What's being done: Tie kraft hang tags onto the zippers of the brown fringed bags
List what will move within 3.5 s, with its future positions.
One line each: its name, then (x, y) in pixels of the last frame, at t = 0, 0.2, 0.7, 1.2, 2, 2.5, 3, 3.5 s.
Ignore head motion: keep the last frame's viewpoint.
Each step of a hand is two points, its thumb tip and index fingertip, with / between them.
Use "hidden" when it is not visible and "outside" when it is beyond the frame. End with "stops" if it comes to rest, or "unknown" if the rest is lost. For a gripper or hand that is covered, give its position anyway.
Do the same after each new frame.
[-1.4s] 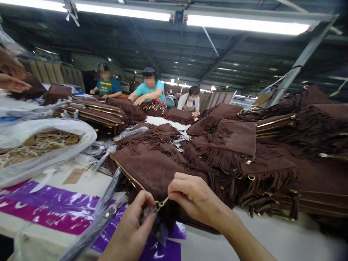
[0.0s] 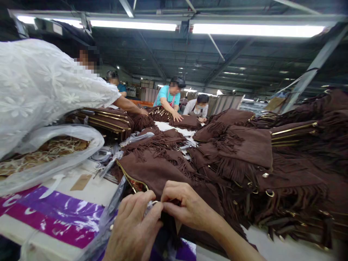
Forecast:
kraft hang tag with string: (178, 225) (178, 227) (173, 232) (176, 231) (162, 229) (171, 192) (168, 187) (161, 191)
plastic-wrapped wrist strap with clasp: (157, 240) (155, 238) (149, 235) (157, 229) (152, 233) (159, 221) (161, 219) (154, 218)
left hand: (153, 213)/(162, 205) (159, 209)/(161, 217) (151, 179)/(149, 190) (161, 206)/(165, 206) (161, 198)/(155, 208) (153, 203)/(152, 206) (151, 194)/(152, 195) (148, 194)/(151, 192)
right hand: (162, 205)/(164, 214) (162, 208)/(161, 215) (156, 204)/(158, 209) (158, 196)/(159, 203) (176, 209)/(171, 203) (175, 186)/(179, 190) (178, 186)/(182, 195) (173, 194)/(176, 209)

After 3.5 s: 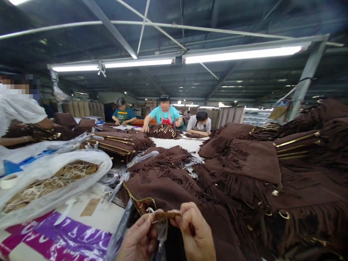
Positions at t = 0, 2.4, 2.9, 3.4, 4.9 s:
brown fringed bag with gold zipper: (166, 194) hidden hidden (158, 197) (158, 197)
left hand: (154, 218)/(156, 216) (83, 214)/(89, 216) (67, 212)/(76, 210) (70, 208)/(84, 197) (75, 205)/(88, 196)

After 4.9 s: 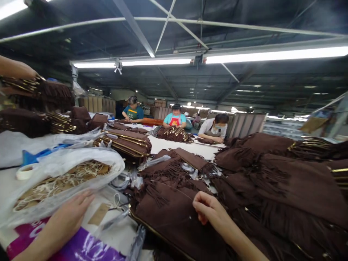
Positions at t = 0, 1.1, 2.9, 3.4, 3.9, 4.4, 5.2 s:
brown fringed bag with gold zipper: (174, 221) (174, 221) (174, 221) (190, 220) (187, 217) (177, 208) (175, 212)
coiled plastic-wrapped shoulder strap: (121, 181) (134, 182) (122, 246) stops
thin plastic loop fastener: (188, 199) hidden outside outside (204, 239) (212, 232) (216, 234)
left hand: (86, 209)/(99, 200) (132, 181)/(129, 178) outside (181, 220)/(180, 225) (191, 212)/(190, 214) (199, 238)/(206, 243) (200, 237)/(211, 239)

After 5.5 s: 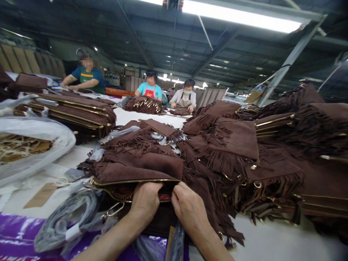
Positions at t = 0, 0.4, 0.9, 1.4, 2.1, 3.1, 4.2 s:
brown fringed bag with gold zipper: (140, 175) (144, 173) (144, 169) (145, 167) (146, 169) (145, 172) (143, 175)
thin plastic loop fastener: (171, 183) (173, 183) (172, 178) (174, 175) (177, 177) hidden hidden
left hand: (156, 188)/(169, 184) (158, 190)/(166, 189) (162, 193)/(166, 193) (161, 187)/(174, 180) (166, 182)/(175, 177) (164, 181)/(177, 173) (165, 179)/(175, 173)
right hand: (175, 192)/(173, 199) (180, 185)/(180, 194) (176, 180)/(179, 188) (178, 178)/(181, 186) (181, 178)/(181, 186) (178, 185)/(174, 189) (177, 185)/(170, 186)

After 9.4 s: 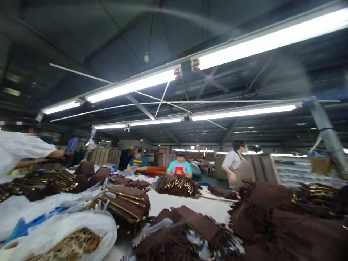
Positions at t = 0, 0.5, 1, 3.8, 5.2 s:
right hand: (179, 226)/(179, 220) (185, 216)/(182, 212) unknown

